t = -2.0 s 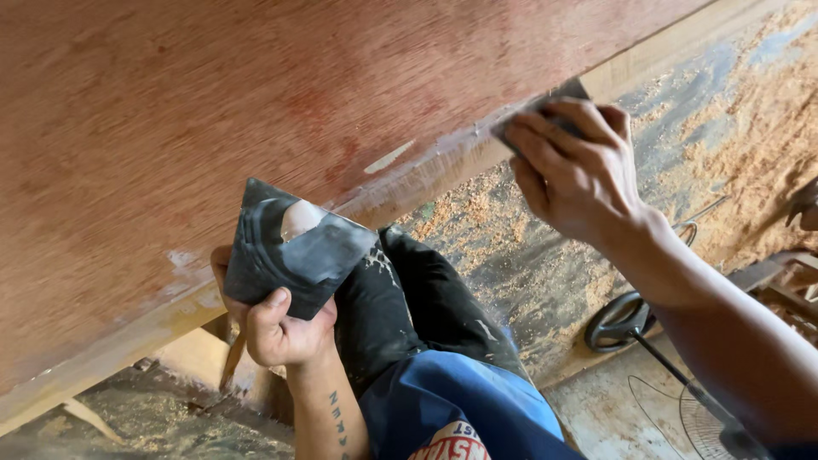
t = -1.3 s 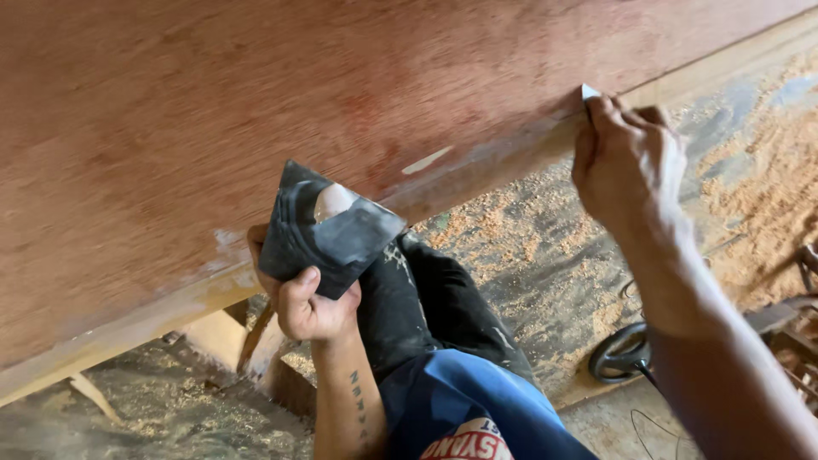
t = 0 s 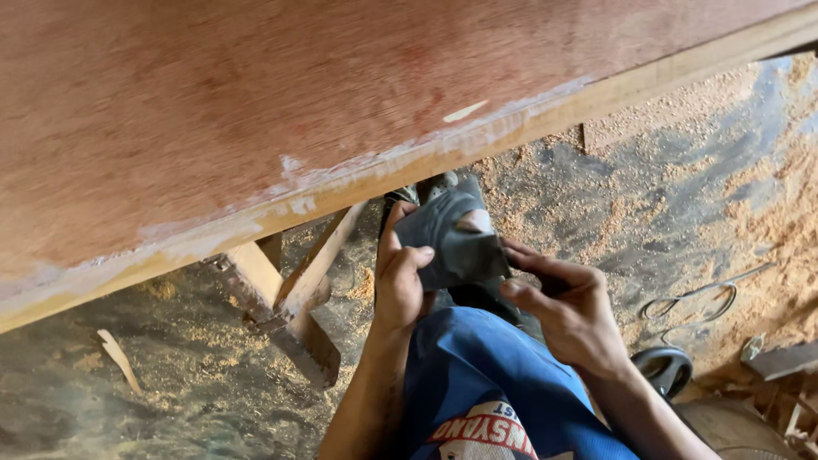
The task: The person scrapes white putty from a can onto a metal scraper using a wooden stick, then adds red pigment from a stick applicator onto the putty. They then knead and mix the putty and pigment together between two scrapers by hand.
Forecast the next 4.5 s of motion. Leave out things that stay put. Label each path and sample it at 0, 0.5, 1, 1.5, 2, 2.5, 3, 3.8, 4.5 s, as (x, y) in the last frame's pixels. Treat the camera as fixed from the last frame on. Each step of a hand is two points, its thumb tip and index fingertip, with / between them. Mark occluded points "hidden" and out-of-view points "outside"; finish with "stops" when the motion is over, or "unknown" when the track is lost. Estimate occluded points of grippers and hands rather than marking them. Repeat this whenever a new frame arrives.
dark metal scraper: (447, 238) (489, 227) (517, 214) (526, 38) outside (597, 8) (601, 9) outside (591, 3)
dark metal scraper: (509, 262) (609, 225) (588, 222) (636, 91) (669, 65) (727, 55) (740, 37) (619, 103) (717, 52)
left hand: (422, 254)/(424, 210) (457, 228)/(482, 184) (499, 206)/(508, 184) (495, 57)/(501, 3) (568, 19)/outside (561, 28)/outside (568, 20)/outside (563, 12)/outside (559, 14)/outside
right hand: (514, 291)/(508, 258) (595, 268)/(593, 243) (576, 254)/(570, 232) (605, 119)/(599, 100) (633, 101)/(628, 74) (687, 91)/(681, 68) (699, 80)/(697, 53) (589, 126)/(589, 95) (674, 97)/(668, 70)

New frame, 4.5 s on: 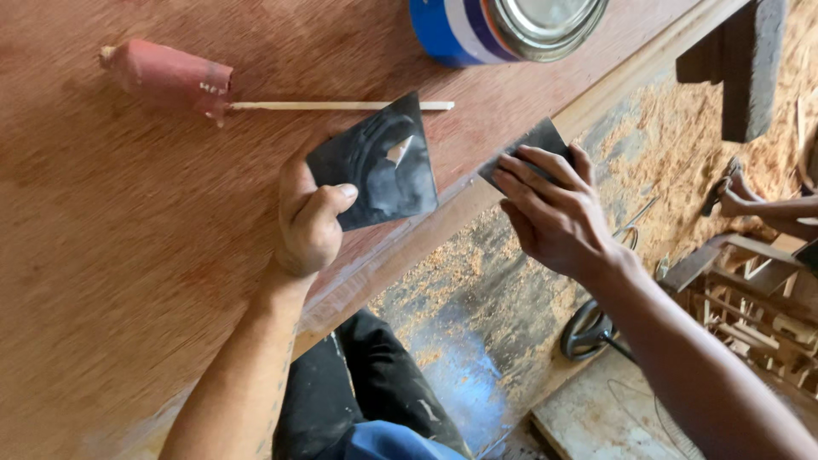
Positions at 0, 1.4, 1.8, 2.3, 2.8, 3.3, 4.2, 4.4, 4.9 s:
dark metal scraper: (377, 165) (377, 170) (380, 167) (383, 163) (380, 163) (370, 174) (354, 177) (358, 177) (435, 208)
dark metal scraper: (529, 158) (492, 181) (492, 226) (461, 236) (446, 267) (548, 145) (604, 125) (553, 140) (545, 176)
left hand: (345, 190)/(356, 132) (344, 197)/(352, 139) (349, 190)/(347, 129) (351, 187)/(348, 126) (348, 186)/(346, 129) (335, 195)/(332, 132) (328, 213)/(331, 153) (328, 207)/(325, 147) (410, 218)/(413, 170)
right hand: (505, 206)/(490, 183) (466, 212)/(465, 186) (472, 241)/(459, 224) (436, 260)/(423, 238) (423, 300)/(406, 275) (522, 184)/(520, 162) (582, 142)/(573, 124) (525, 152)/(523, 130) (559, 193)/(549, 161)

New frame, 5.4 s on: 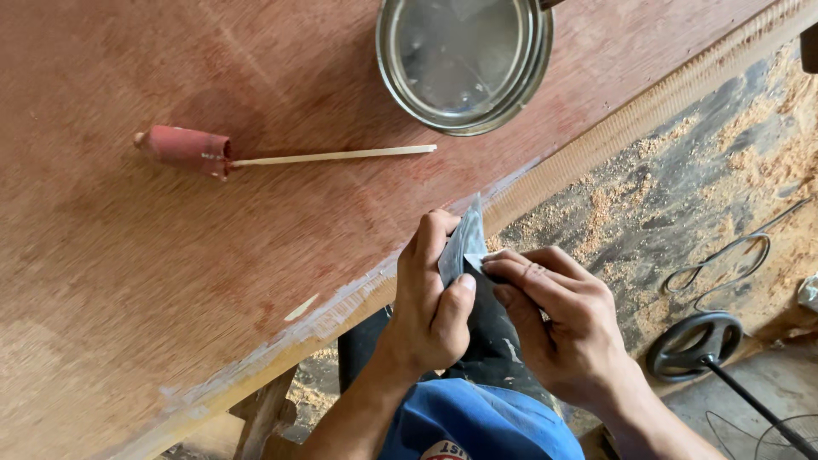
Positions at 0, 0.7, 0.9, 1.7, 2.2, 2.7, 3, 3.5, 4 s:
dark metal scraper: (463, 245) (458, 203) (441, 206) (446, 263) (340, 275) (412, 284) (420, 292) (469, 297) (504, 277)
dark metal scraper: (492, 271) (596, 165) (580, 171) (629, 146) (450, 264) (468, 309) (488, 309) (561, 290) (582, 342)
left hand: (463, 275)/(462, 227) (438, 219)/(443, 172) (416, 226)/(420, 176) (416, 285)/(420, 236) (312, 312)/(316, 253) (388, 305)/(394, 254) (387, 307)/(407, 255) (427, 289)/(446, 249) (470, 266)/(486, 234)
right hand: (501, 287)/(490, 265) (558, 208)/(556, 186) (542, 207)/(538, 186) (599, 169)/(590, 145) (456, 287)/(450, 255) (489, 339)/(474, 293) (486, 346)/(480, 297) (573, 251)/(579, 235) (573, 314)/(573, 293)

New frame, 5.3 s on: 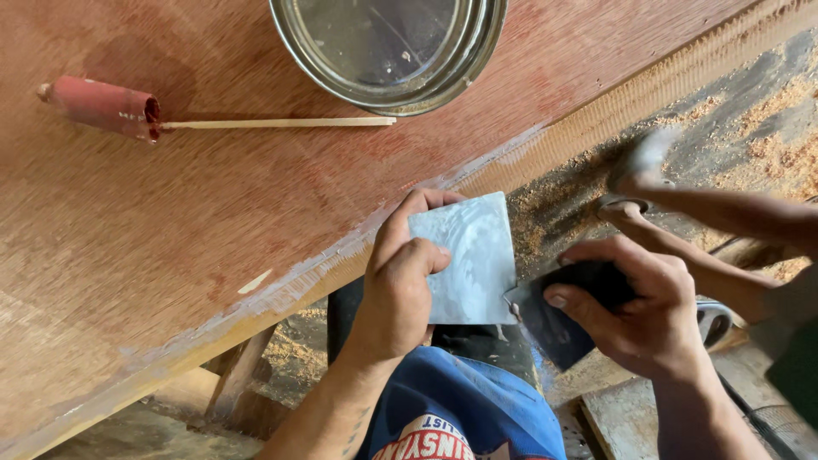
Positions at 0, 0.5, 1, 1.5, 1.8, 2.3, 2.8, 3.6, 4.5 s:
dark metal scraper: (463, 259) (479, 246) (483, 236) (475, 227) (406, 205) (376, 215) (423, 225) (451, 230) (437, 234)
dark metal scraper: (570, 310) (563, 279) (544, 307) (519, 294) (598, 270) (606, 246) (592, 230) (563, 262) (527, 285)
left hand: (434, 251)/(457, 208) (460, 257)/(463, 197) (464, 262)/(466, 205) (453, 255)/(443, 197) (374, 233)/(382, 178) (332, 238)/(348, 178) (390, 255)/(416, 198) (419, 239)/(429, 192) (390, 246)/(400, 186)
right hand: (552, 291)/(570, 259) (551, 258)/(574, 229) (535, 287)/(556, 257) (507, 279)/(526, 253) (590, 266)/(617, 205) (652, 255)/(638, 197) (690, 232)/(635, 205) (638, 260)/(574, 226) (536, 299)/(520, 259)

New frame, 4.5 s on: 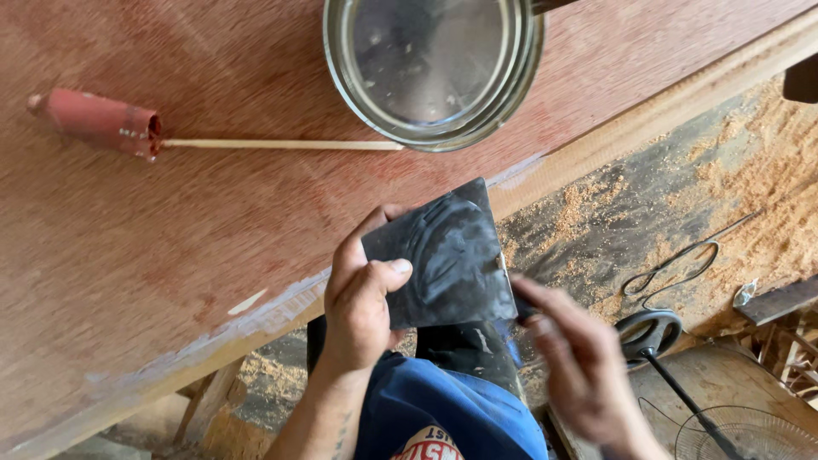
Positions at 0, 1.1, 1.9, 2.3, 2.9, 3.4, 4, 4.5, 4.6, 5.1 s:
dark metal scraper: (441, 259) (453, 288) (363, 230) (350, 237) (343, 237) (335, 239) (342, 234) (265, 259) (161, 318) (31, 421)
dark metal scraper: (523, 307) (568, 306) (600, 240) (591, 237) (592, 182) (577, 172) (591, 176) (382, 278) (343, 296) (209, 389)
left hand: (396, 271)/(404, 212) (416, 262)/(451, 239) (312, 219)/(354, 184) (298, 211)/(337, 171) (294, 211)/(336, 180) (285, 209)/(329, 180) (294, 204)/(340, 180) (205, 268)/(230, 206) (108, 332)/(120, 274) (2, 452)/outside
right hand: (532, 321)/(515, 281) (550, 292)/(571, 261) (604, 253)/(607, 225) (626, 259)/(591, 225) (552, 213)/(553, 192) (539, 214)/(539, 186) (556, 192)/(578, 155) (359, 294)/(376, 263) (319, 316)/(338, 282) (212, 418)/(211, 383)

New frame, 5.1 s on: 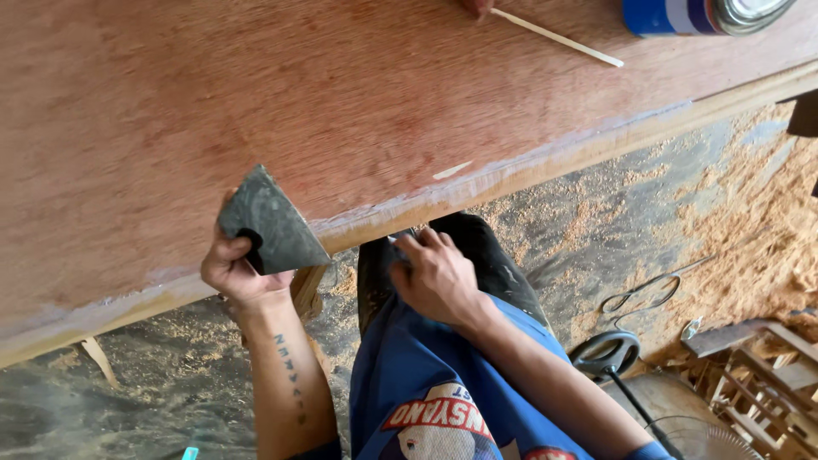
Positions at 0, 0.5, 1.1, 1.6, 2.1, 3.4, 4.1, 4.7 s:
dark metal scraper: (271, 225) (265, 264) (138, 173) (121, 166) (130, 153) (479, 258) (694, 185) outside
dark metal scraper: (403, 240) (560, 161) (427, 211) (373, 225) (322, 244) (517, 310) (783, 230) outside
left hand: (239, 247)/(235, 192) (247, 287)/(235, 247) (125, 197)/(122, 156) (104, 184)/(118, 161) (109, 171)/(122, 148) (462, 245)/(466, 217) (685, 190)/(700, 151) outside
right hand: (399, 266)/(405, 235) (545, 162)/(557, 155) (401, 224)/(428, 196) (339, 237)/(375, 213) (290, 260)/(326, 235) (539, 308)/(519, 290) (805, 236)/(784, 215) outside

